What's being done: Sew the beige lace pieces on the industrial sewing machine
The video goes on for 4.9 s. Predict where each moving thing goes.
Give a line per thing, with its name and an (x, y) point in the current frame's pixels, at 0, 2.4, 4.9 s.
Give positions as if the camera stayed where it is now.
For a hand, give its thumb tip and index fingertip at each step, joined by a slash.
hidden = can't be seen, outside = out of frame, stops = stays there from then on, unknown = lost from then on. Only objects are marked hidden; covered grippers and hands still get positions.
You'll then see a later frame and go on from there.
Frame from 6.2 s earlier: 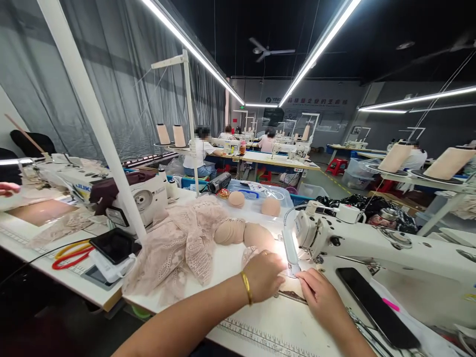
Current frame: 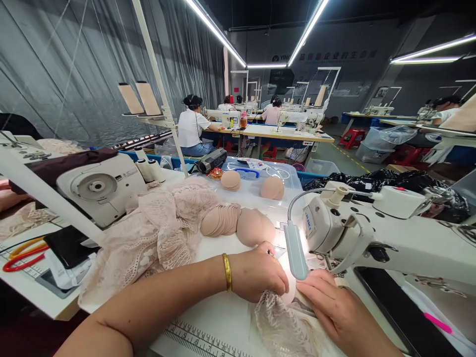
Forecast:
beige lace piece: (284, 322) (292, 288) (300, 287)
right hand: (313, 294)/(297, 292) (303, 295)/(291, 277) (317, 280)/(310, 264)

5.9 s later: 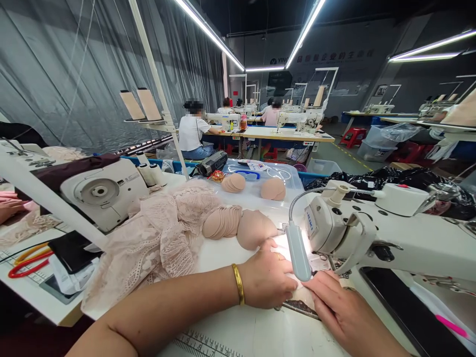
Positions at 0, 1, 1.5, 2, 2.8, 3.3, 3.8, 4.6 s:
beige lace piece: hidden hidden (116, 318) outside outside outside outside (261, 274)
beige bra cup piece: hidden hidden hidden hidden (249, 238) (255, 237) (259, 340) hidden

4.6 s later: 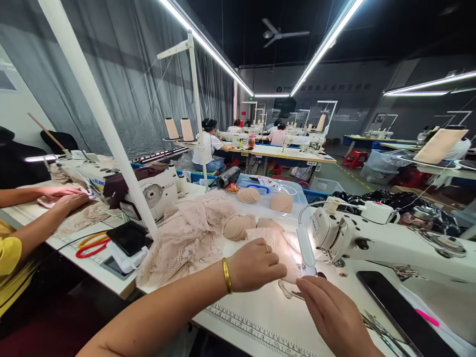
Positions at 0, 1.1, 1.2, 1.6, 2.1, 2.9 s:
beige lace piece: (281, 254) (286, 250) (286, 250) (287, 250) (292, 250) (293, 247)
left hand: (278, 277)/(274, 275) (292, 280)/(287, 280) (295, 282)/(288, 281) (297, 281)/(289, 281) (299, 278)/(294, 274) (299, 278)/(294, 269)
right hand: (306, 292)/(295, 286) (317, 289)/(303, 288) (318, 291)/(305, 293) (318, 291)/(304, 285) (316, 283)/(305, 278) (317, 283)/(303, 280)

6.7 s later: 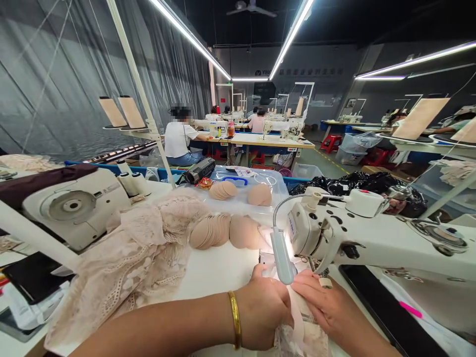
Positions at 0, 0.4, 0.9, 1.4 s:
beige lace piece: (303, 327) (302, 329) (302, 327) (294, 325)
left hand: (278, 332)/(281, 336) (278, 331)/(287, 335) (282, 340)/(289, 339) (276, 320)/(279, 322)
right hand: (304, 294)/(290, 293) (303, 291)/(285, 280) stops

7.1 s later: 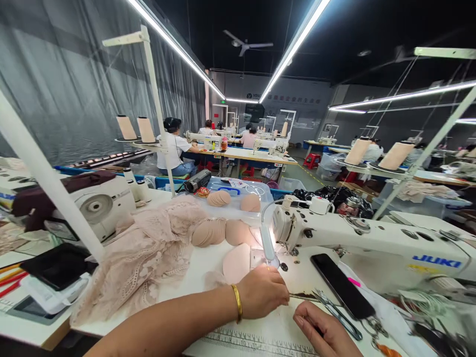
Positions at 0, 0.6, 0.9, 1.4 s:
metal thread snips: (323, 299) (316, 296) (284, 293) (307, 285)
left hand: (288, 305)/(286, 305) (272, 285)/(273, 288) (272, 285)/(273, 288) (262, 267)/(260, 272)

